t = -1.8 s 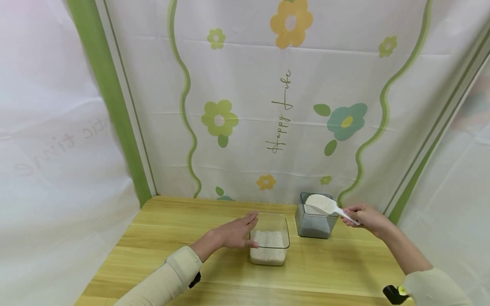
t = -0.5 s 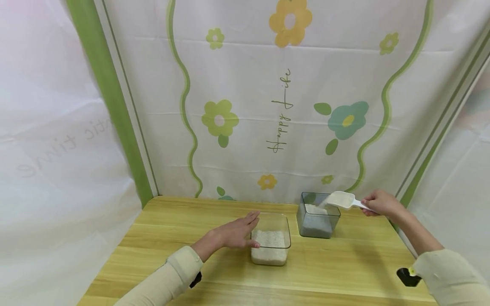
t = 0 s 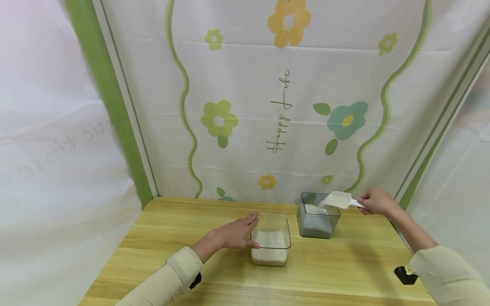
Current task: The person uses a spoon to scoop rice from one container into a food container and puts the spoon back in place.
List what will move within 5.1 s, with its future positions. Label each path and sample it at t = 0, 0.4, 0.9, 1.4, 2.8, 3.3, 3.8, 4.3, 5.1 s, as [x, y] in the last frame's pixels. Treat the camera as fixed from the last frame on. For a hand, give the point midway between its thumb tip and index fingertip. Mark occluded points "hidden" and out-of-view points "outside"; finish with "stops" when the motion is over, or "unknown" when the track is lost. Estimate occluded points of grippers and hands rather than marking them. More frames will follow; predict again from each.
white plastic scoop: [342, 201] [336, 200] [327, 200] [320, 199] [269, 239] [269, 237] [271, 236] [275, 232] [291, 218]
right hand: [362, 208] [357, 207] [348, 205] [339, 205] [280, 239] [279, 240] [285, 239] [293, 237] [309, 227]

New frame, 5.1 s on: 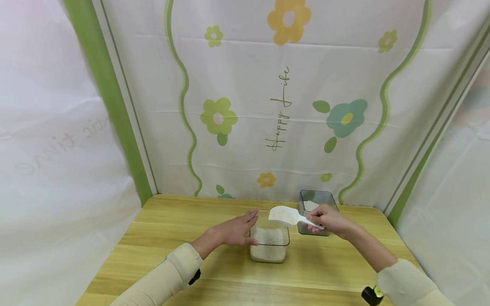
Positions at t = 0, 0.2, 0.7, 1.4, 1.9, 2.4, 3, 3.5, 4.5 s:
white plastic scoop: [290, 216] [300, 212] [322, 202] [344, 199] [348, 201] [346, 203] [345, 202] [337, 202] [306, 205]
right hand: [308, 225] [317, 221] [341, 210] [364, 207] [366, 208] [366, 211] [364, 207] [355, 210] [324, 210]

